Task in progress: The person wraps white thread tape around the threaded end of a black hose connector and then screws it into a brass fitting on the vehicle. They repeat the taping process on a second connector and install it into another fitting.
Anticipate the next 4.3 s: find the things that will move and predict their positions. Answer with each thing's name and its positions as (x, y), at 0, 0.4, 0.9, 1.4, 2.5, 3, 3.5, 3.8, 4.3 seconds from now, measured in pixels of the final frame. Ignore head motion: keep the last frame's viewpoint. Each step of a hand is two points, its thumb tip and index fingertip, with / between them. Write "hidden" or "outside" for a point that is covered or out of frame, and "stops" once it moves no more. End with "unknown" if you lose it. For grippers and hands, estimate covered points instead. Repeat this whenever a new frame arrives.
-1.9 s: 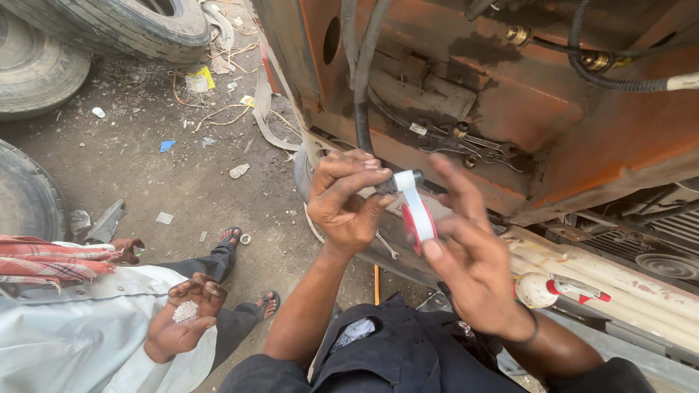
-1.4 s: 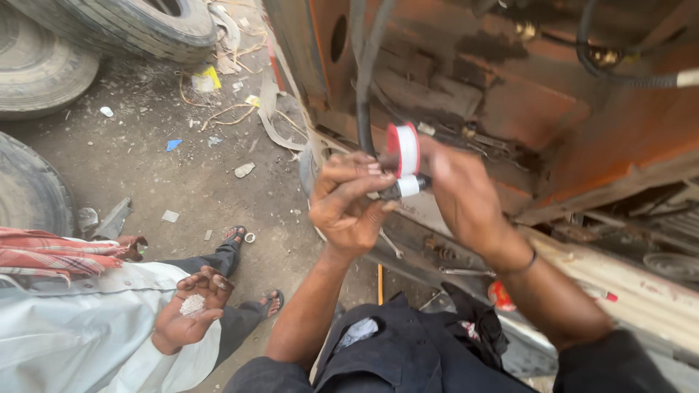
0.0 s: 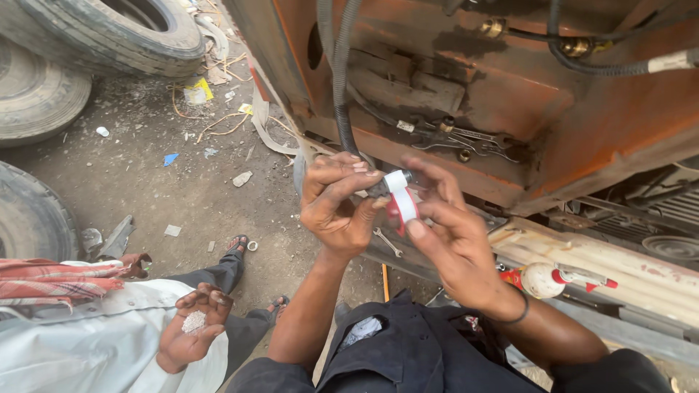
red spool of white thread tape: (404, 210) (400, 145) (409, 206) (418, 208) hidden hidden hidden hidden hidden
corrugated hose with black elbow connector: (343, 122) (352, 123) (343, 122) (346, 119) (351, 122) (355, 127) (321, 122) (331, 112) (325, 117)
left hand: (392, 201)/(375, 176) (397, 203)/(382, 183) (396, 201)/(378, 177) (412, 193)/(403, 170) (425, 208)/(420, 187) (420, 220)/(436, 204) (399, 191)/(389, 183) (375, 177)/(375, 162) (406, 181)/(392, 180)
right hand: (409, 228)/(394, 219) (435, 137)/(387, 148) (404, 210)/(396, 201) (421, 215)/(407, 212) (423, 207)/(408, 206) (432, 227)/(424, 226) (401, 200)/(399, 198) (410, 185)/(404, 189) (474, 161)/(487, 153)

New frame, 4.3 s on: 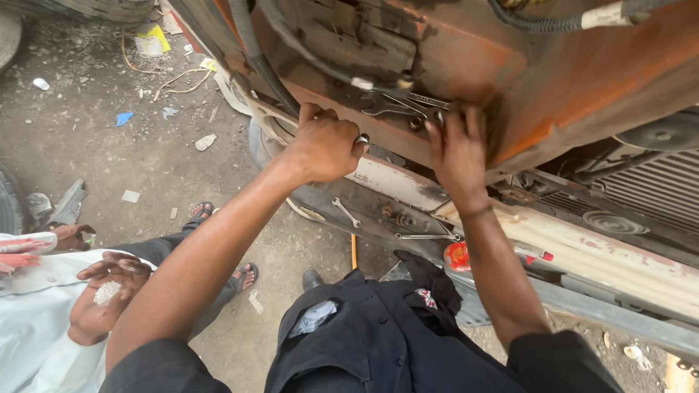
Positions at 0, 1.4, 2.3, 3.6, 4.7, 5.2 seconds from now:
corrugated hose with black elbow connector: (268, 76) (220, 119) (221, 119) (226, 120) (214, 116) (183, 116)
brass threaded fitting: (415, 123) (415, 123) (415, 123) hidden (348, 232) (342, 225)
left hand: (360, 148)/(347, 147) (348, 234)/(303, 194) (321, 218)/(298, 220) (304, 206)/(300, 211) (280, 193)/(293, 201) (307, 227)/(296, 193)
right hand: (432, 126)/(446, 116) (351, 223)/(339, 206) (318, 238)/(350, 252) (392, 119)/(409, 117) (362, 238)/(355, 216) (350, 229)/(345, 203)

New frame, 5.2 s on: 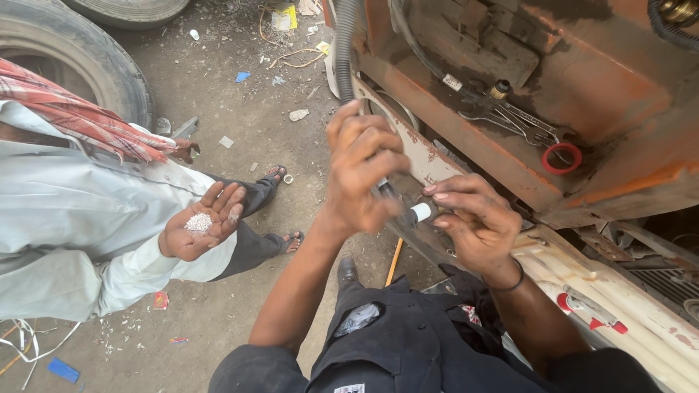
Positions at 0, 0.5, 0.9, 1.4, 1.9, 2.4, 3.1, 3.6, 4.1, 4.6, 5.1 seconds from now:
corrugated hose with black elbow connector: (344, 74) (337, 87) (371, 98) (394, 84) (328, 85) (387, 77) (415, 96) (383, 65) (359, 48) (379, 69) (383, 33)
brass threaded fitting: (434, 209) (399, 226) (421, 217) (430, 197) (407, 214) (437, 200) (438, 197) (440, 194) (418, 197) (426, 199) (424, 192)
left hand: (411, 195)/(399, 170) (344, 187)/(363, 200) (375, 181)/(385, 199) (399, 168)/(404, 180) (405, 209)/(393, 183) (405, 161)/(418, 134) (433, 290)/(491, 143) (395, 223)/(434, 116) (382, 95)/(431, 63) (417, 136)/(460, 105) (398, 122)/(417, 59)
right hand: (429, 222)/(434, 197) (384, 225)/(401, 206) (405, 228)/(424, 194) (427, 207)/(428, 192) (402, 241)/(399, 190) (417, 206)/(448, 170) (440, 208)/(440, 190) (423, 212)/(445, 162) (398, 208)/(419, 167) (419, 215)/(423, 202) (399, 215)/(428, 154)

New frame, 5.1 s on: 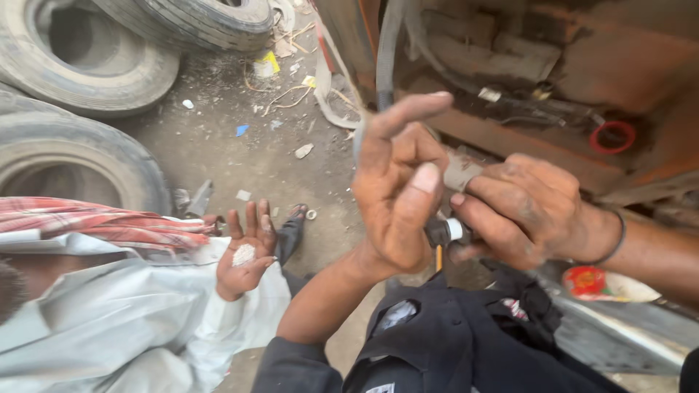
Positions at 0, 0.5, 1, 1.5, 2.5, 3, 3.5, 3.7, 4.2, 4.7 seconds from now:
corrugated hose with black elbow connector: (384, 87) (390, 115) (379, 69) (372, 103) (398, 106) (389, 91) (412, 101) (412, 100) (398, 95) (390, 65)
brass threaded fitting: (465, 230) (454, 229) (469, 213) hidden hidden hidden hidden hidden hidden (459, 216)
left hand: (422, 170)/(424, 101) (429, 181)/(456, 127) (429, 160)/(418, 94) (493, 146)/(492, 71) (529, 212)/(550, 147) (458, 144)/(465, 111) (474, 166)/(493, 83) (480, 168)/(467, 77) (461, 173)/(444, 87) (418, 162)/(365, 84)
right hand: (441, 253)/(456, 187) (441, 247)/(444, 207) (447, 224)/(458, 179) (454, 179)/(465, 165) (455, 246)/(432, 225) (453, 197)/(487, 196) (475, 230)/(474, 203) (476, 240)/(496, 227) (448, 251)/(448, 229) (460, 250)/(456, 197)

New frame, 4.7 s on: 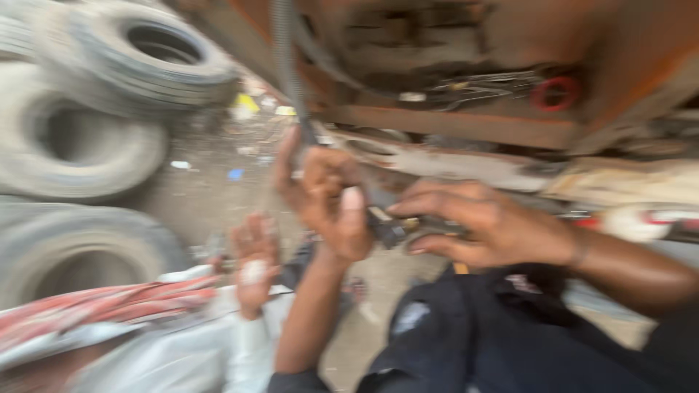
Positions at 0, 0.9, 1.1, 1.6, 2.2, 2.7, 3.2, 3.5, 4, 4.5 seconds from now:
corrugated hose with black elbow connector: (299, 109) (295, 173) (296, 171) (306, 178) (268, 158) (255, 166) (255, 165) (261, 160) (268, 144) (290, 142)
brass threaded fitting: (406, 226) (407, 254) (409, 258) (388, 245) (362, 230) (351, 229) (337, 224) (343, 227) (362, 214) (398, 212)
left hand: (353, 187)/(284, 130) (340, 237)/(328, 197) (346, 235)/(328, 194) (375, 218)/(365, 174) (315, 212)/(299, 178) (321, 217)/(308, 187) (331, 214)/(324, 187) (336, 216)/(330, 190) (328, 209)/(325, 185) (337, 215)/(331, 195)
right hand: (417, 257)/(397, 209) (407, 272)/(388, 238) (405, 285)/(389, 244) (404, 268)/(394, 244) (487, 364)/(463, 316) outside/(436, 386) (411, 167)/(413, 159) (412, 108)/(400, 98) (402, 180)/(397, 181) (414, 215)/(416, 203)

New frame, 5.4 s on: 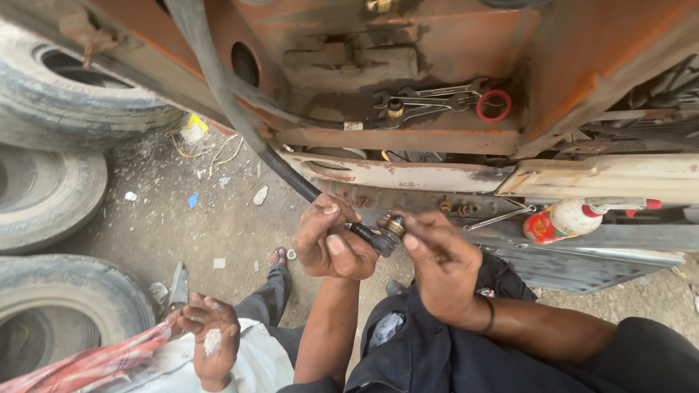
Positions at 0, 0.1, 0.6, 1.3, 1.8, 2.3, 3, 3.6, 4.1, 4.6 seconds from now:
red spool of white thread tape: (494, 106) (494, 106) (494, 106) (486, 110) (461, 176) (500, 203) (522, 204) (469, 279) hidden hidden
corrugated hose with black elbow connector: (278, 166) (275, 165) (280, 163) (267, 169) (276, 85) (291, 81) (321, 137) (281, 228) (193, 236) (195, 210)
brass threaded fitting: (394, 227) (390, 225) (383, 244) hidden hidden hidden (439, 136) (418, 270) (325, 285) (332, 267)
hose with white label and brass end: (353, 126) (353, 126) (353, 126) (353, 126) (346, 76) (358, 52) (339, 114) stops
left hand: (333, 234)/(326, 212) (333, 232)/(324, 212) (283, 256)/(275, 225) (388, 175)/(377, 160) (391, 140)/(383, 114) (389, 110)/(378, 64) (433, 155)/(424, 134) (415, 295)/(399, 265) (323, 312)/(303, 277) (319, 291)/(315, 267)
right hand: (407, 242)/(404, 226) (403, 240)/(399, 225) (402, 252)/(382, 227) (484, 129)/(492, 104) (482, 194)/(476, 184) (503, 221)/(494, 213) (522, 220)/(514, 212) (477, 274)/(463, 265) (382, 333)/(383, 302) outside/(328, 372)

